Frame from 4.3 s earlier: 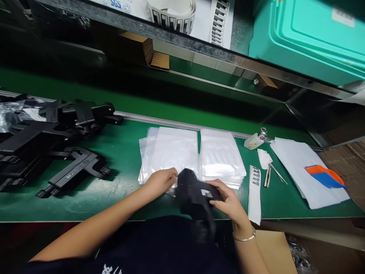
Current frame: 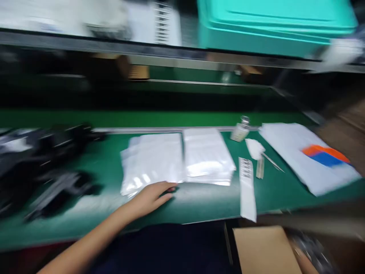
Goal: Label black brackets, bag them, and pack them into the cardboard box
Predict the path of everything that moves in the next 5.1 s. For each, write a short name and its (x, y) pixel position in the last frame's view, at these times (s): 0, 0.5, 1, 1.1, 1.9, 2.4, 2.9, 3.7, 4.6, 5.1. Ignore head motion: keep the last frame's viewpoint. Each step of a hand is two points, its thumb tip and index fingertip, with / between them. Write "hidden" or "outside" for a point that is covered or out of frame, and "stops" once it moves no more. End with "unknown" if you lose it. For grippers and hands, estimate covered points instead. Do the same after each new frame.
black plastic bracket: (62, 190) (69, 180) (135, 172) (149, 175) (159, 183) (166, 181) (152, 188) (159, 183) (161, 172) (158, 173)
left hand: (171, 194)/(178, 186) (63, 191)/(61, 180) (125, 176)/(120, 152) (134, 182)/(140, 153) (145, 173)/(155, 171) (147, 192)/(157, 178) (132, 194)/(145, 172) (146, 189)/(147, 170) (138, 166)/(148, 159) (134, 165)/(144, 158)

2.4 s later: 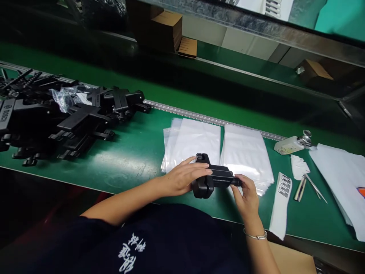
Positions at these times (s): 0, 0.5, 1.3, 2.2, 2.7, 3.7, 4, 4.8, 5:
black plastic bracket: (211, 177) (200, 179) (208, 175) (206, 166) (203, 165) (203, 160) (202, 158) (223, 185) (225, 182)
left hand: (196, 182)/(211, 173) (191, 183)/(195, 161) (198, 180)/(196, 159) (197, 157)/(198, 149) (194, 154)/(195, 147) unknown
right hand: (233, 185)/(237, 176) (232, 190)/(226, 182) (229, 183)/(225, 177) (230, 168)/(224, 167) (228, 168)/(223, 166) (213, 186)/(206, 174) (218, 189)/(223, 170) (232, 177)/(216, 172) (239, 183)/(230, 173)

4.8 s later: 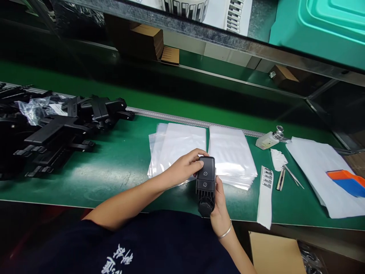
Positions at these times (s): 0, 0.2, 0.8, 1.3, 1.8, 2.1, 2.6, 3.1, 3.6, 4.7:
black plastic bracket: (206, 183) (208, 179) (195, 172) (173, 176) (181, 171) (183, 168) (188, 167) (188, 167) (188, 167) (188, 172)
white strip of barcode labels: (265, 196) (265, 196) (265, 196) (265, 196) (265, 196) (265, 196) (255, 198) (252, 211) (262, 195) (266, 189)
small barcode label: hidden hidden hidden hidden hidden hidden hidden (283, 203) (288, 167) (192, 172)
left hand: (203, 164)/(210, 157) (199, 181)/(207, 155) (178, 161)/(188, 164) (176, 152)/(186, 156) (182, 147)/(187, 150) (185, 151)/(182, 146) (266, 192)/(267, 182) (271, 188)/(268, 191) (248, 202)/(255, 186) (183, 167)/(188, 159)
right hand: (216, 174)/(202, 171) (223, 179)/(215, 171) (215, 173)/(212, 174) (175, 185)/(182, 172) (274, 189)/(273, 186) (266, 186)/(269, 182) (269, 194)/(270, 186) (284, 204)/(281, 200) (274, 178)/(285, 170) (196, 168)/(196, 173)

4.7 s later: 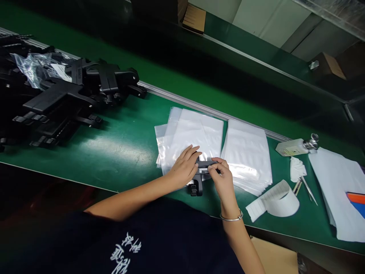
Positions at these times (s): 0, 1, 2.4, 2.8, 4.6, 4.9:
black plastic bracket: (201, 170) (203, 169) (237, 182) (237, 182) hidden (247, 193)
clear plastic bag: (197, 137) (197, 137) (191, 145) (185, 153) (188, 149) (189, 152)
left hand: (196, 164)/(202, 155) (192, 170)/(203, 172) (190, 181)/(196, 178) (183, 196)/(191, 187) (172, 164)/(174, 164) (175, 165)/(172, 167)
right hand: (210, 166)/(209, 172) (225, 165)/(221, 161) (249, 188)/(256, 175) (251, 188)/(257, 175) unknown

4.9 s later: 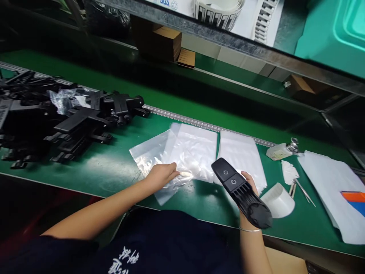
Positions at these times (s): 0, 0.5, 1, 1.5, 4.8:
black plastic bracket: (240, 190) (192, 185) (182, 168) (187, 163) hidden
black plastic bracket: (77, 120) (77, 120) (77, 120) (77, 120) (167, 154)
clear plastic bag: (187, 161) (180, 157) (181, 165) (192, 167) hidden
left hand: (175, 173)/(172, 175) (181, 174)/(185, 175) (207, 183)/(216, 176) (227, 197)/(239, 198) (172, 160)/(179, 146)
right hand: (243, 186)/(238, 173) (203, 193)/(204, 181) (196, 184)/(195, 178) (195, 176)/(194, 166) unknown

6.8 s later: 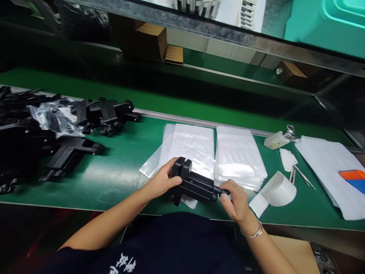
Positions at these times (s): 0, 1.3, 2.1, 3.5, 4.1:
black plastic bracket: (193, 183) (194, 172) (197, 167) (186, 155) (209, 177)
left hand: (183, 178)/(186, 162) (188, 165)/(186, 157) (185, 159)/(188, 154) (169, 142)/(179, 148) (201, 180)/(206, 149)
right hand: (222, 193)/(216, 187) (225, 180)/(220, 170) (219, 169)/(216, 170) (191, 199)/(185, 187) (220, 170)/(211, 167)

